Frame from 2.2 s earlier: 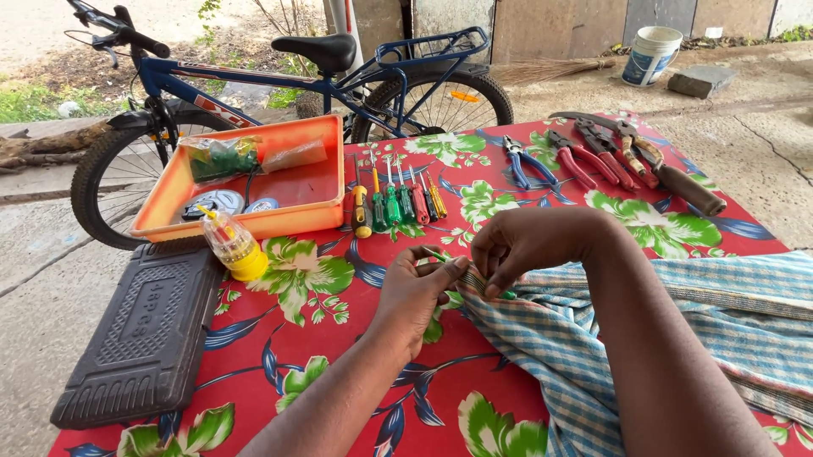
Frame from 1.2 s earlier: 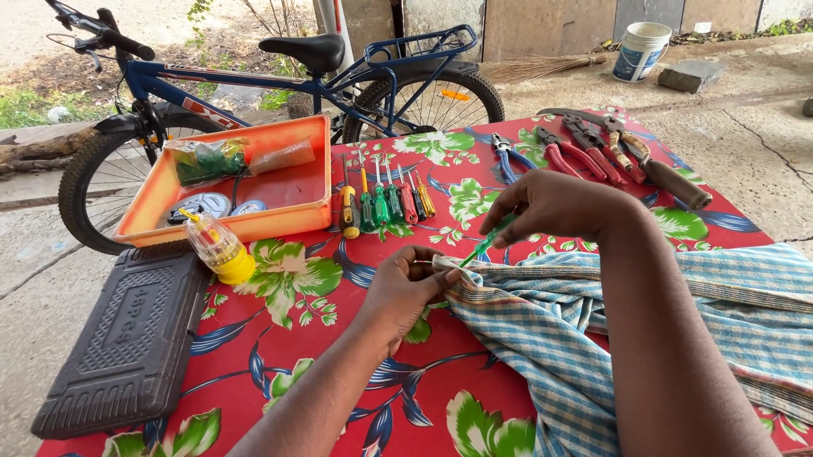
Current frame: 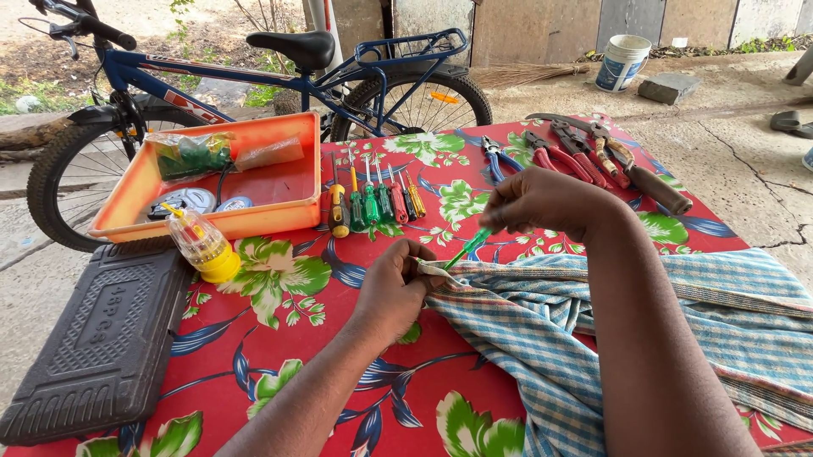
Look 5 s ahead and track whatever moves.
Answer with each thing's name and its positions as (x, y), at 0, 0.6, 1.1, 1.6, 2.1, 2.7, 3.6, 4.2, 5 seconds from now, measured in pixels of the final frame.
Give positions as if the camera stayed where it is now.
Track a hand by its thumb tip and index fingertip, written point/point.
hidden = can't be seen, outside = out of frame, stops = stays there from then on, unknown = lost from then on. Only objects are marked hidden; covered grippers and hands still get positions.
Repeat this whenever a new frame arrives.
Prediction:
green tester screwdriver: (470, 246) (464, 218) (457, 271) (438, 262) (441, 239) (446, 252) (445, 237) (437, 263) (421, 256)
blue and white checked cloth: (578, 320) (575, 322) (625, 321) (614, 321) (616, 323) (622, 320) (616, 323) (628, 322) (557, 329)
left hand: (441, 276)/(433, 263) (441, 285)/(444, 264) (448, 272)/(440, 254) (451, 273)/(435, 254) (448, 275)/(438, 262) (444, 266)/(436, 251) (440, 263)/(436, 252) (429, 263)/(424, 246) (431, 260)/(430, 258)
right hand: (483, 224)/(489, 225) (475, 192)/(472, 182) (430, 242)/(429, 236) (419, 234)/(426, 231) (432, 204)/(434, 203) (429, 212)/(432, 214) (432, 198)/(436, 195) (431, 254)/(428, 245) (450, 270)/(443, 276)

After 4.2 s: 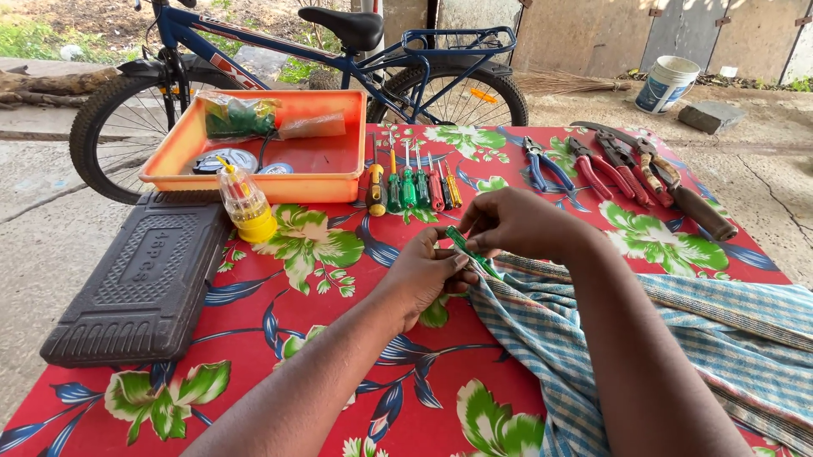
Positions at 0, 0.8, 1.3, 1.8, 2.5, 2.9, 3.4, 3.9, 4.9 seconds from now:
green tester screwdriver: (473, 253) (457, 245) (470, 257) (484, 269) (486, 270) (495, 242) (491, 194) (460, 190) (456, 191)
blue and white checked cloth: (661, 333) (586, 331) (587, 332) (593, 333) (583, 336) (590, 332) (637, 331) (607, 323) (610, 319)
left hand: (464, 252)/(459, 236) (467, 249)/(464, 248) (464, 250)/(459, 255) (462, 258)/(472, 248) (482, 274)/(475, 261) (484, 277)/(483, 274) (483, 272)/(481, 267) (484, 277)/(484, 274) (484, 280)/(482, 280)
right hand: (469, 243)/(466, 234) (486, 261)/(476, 267) (504, 285)/(497, 278) (505, 275)/(491, 268) (517, 290)/(502, 274) (503, 217)/(499, 211) (485, 212)/(494, 214) (467, 207)/(475, 201) (469, 219)/(452, 200)

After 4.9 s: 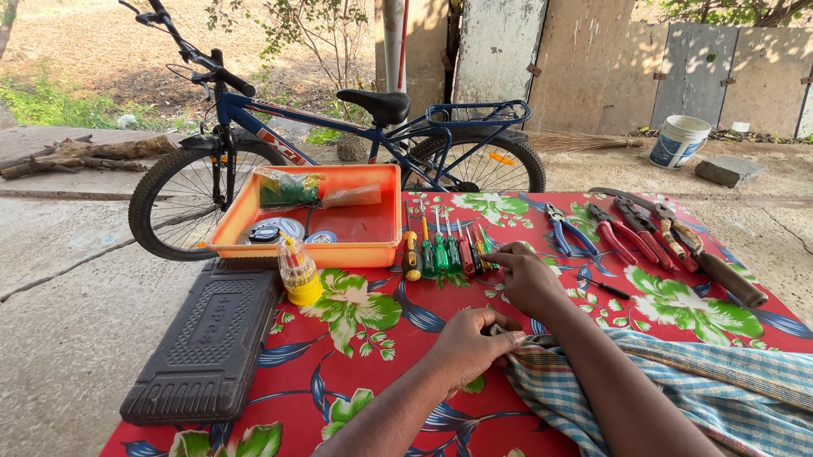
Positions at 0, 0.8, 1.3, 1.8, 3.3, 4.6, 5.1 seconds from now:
blue and white checked cloth: (650, 381) (631, 385) (654, 386) (677, 390) (623, 388) (684, 396) (696, 399)
small black screwdriver: (608, 289) (594, 282) (501, 253) (500, 252) (511, 253) stops
blue-handled cutting pliers: (565, 230) (565, 230) (565, 230) (565, 230) (570, 225) (523, 233) (516, 234)
right hand: (500, 273)/(483, 255) (598, 289)/(607, 278) (508, 268)/(506, 261) (506, 266)/(498, 256) (558, 250)/(566, 230) (529, 264)/(513, 250) (523, 266)/(505, 253)

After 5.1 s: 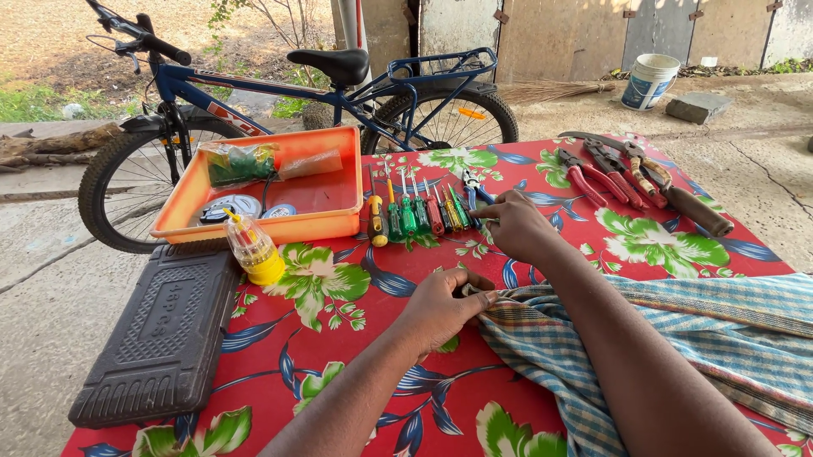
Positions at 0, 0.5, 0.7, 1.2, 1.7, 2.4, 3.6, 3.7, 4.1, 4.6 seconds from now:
blue and white checked cloth: (661, 336) (652, 333) (596, 336) (595, 335) (591, 337) (587, 335) (679, 332) (665, 334) (639, 336) (604, 346)
red-handled combination pliers: (584, 176) (584, 176) (584, 176) (574, 173) (533, 184) (540, 184) (535, 271) (512, 275) (395, 289) (491, 269)
left hand: (494, 296)/(490, 292) (493, 295)/(491, 292) (492, 295)/(492, 290) (491, 295)/(492, 290) (492, 294)/(491, 291) (484, 308)/(493, 273) (479, 274)/(460, 224) (479, 275)/(466, 226) (467, 292)/(456, 250) (420, 259)/(444, 255)
right hand: (490, 225)/(471, 214) (500, 213)/(498, 192) (562, 203)/(565, 182) (570, 204)/(567, 199) (533, 217)/(526, 215) (545, 198)/(546, 195) (604, 293)/(568, 310) (585, 296)/(542, 305) (454, 277)/(436, 299) (525, 252)/(497, 272)

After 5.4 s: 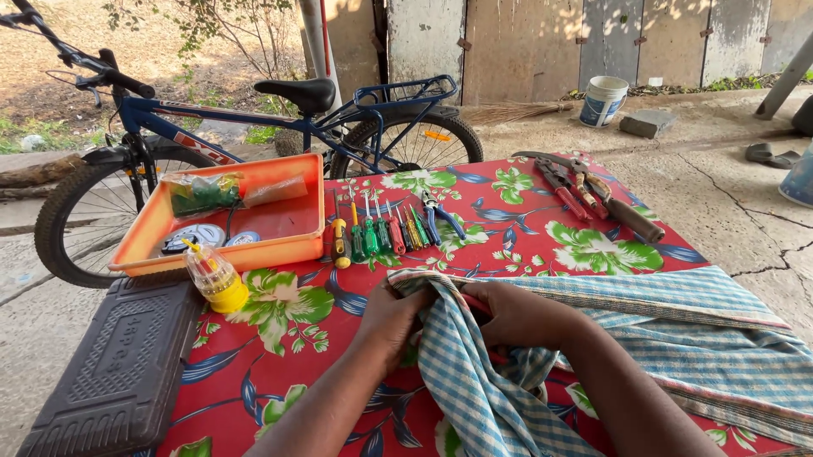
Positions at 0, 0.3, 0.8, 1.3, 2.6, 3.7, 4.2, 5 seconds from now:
blue and white checked cloth: (546, 355) (545, 358) (571, 354) (554, 366) (581, 363) (570, 356) (567, 349) (603, 344)
red-handled combination pliers: (473, 302) (470, 298) (483, 305) (481, 318) (486, 312) (492, 304) (490, 230) (457, 250)
left hand: (431, 289)/(433, 279) (426, 284)/(433, 278) (426, 280)/(436, 287) (451, 291)/(431, 323) (447, 289)/(437, 302) (440, 285)/(411, 323) (390, 263)/(419, 289) (437, 304)/(439, 295)
right hand: (459, 342)/(450, 311) (464, 346)/(454, 308) (501, 350)/(472, 313) (486, 365)/(467, 344) (508, 354)/(472, 313) (516, 320)/(510, 299) (498, 280)/(515, 265) (464, 278)/(462, 267)

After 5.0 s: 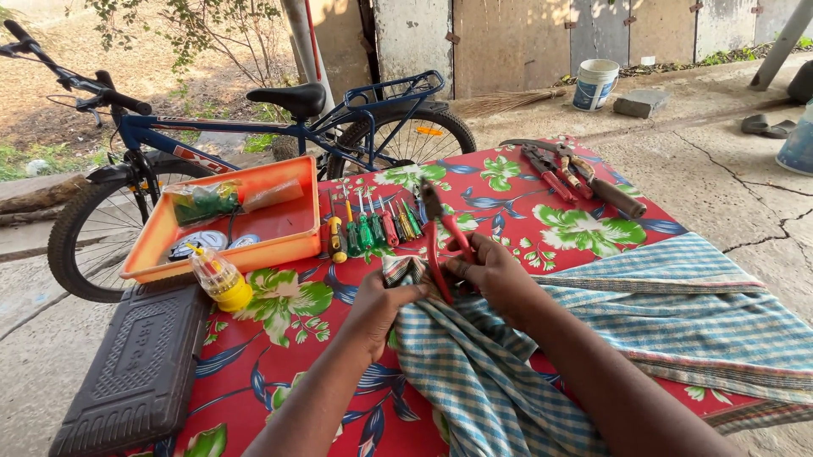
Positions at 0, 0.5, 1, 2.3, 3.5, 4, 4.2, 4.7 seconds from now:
red-handled combination pliers: (441, 236) (435, 236) (429, 249) (412, 257) (427, 248) (423, 252) (430, 244) (458, 220)
left hand: (423, 286)/(426, 278) (427, 278)/(426, 279) (425, 273)/(414, 269) (419, 275)/(426, 274) (429, 278)/(432, 266) (423, 273)/(433, 269) (428, 274)/(433, 269) (445, 281)/(449, 279)
right hand: (448, 261)/(447, 251) (436, 289)/(440, 266) (435, 257)/(445, 281) (423, 275)/(432, 287) (435, 259)/(448, 280) (431, 265)/(446, 282) (436, 254)/(451, 278) (466, 230)/(467, 252)

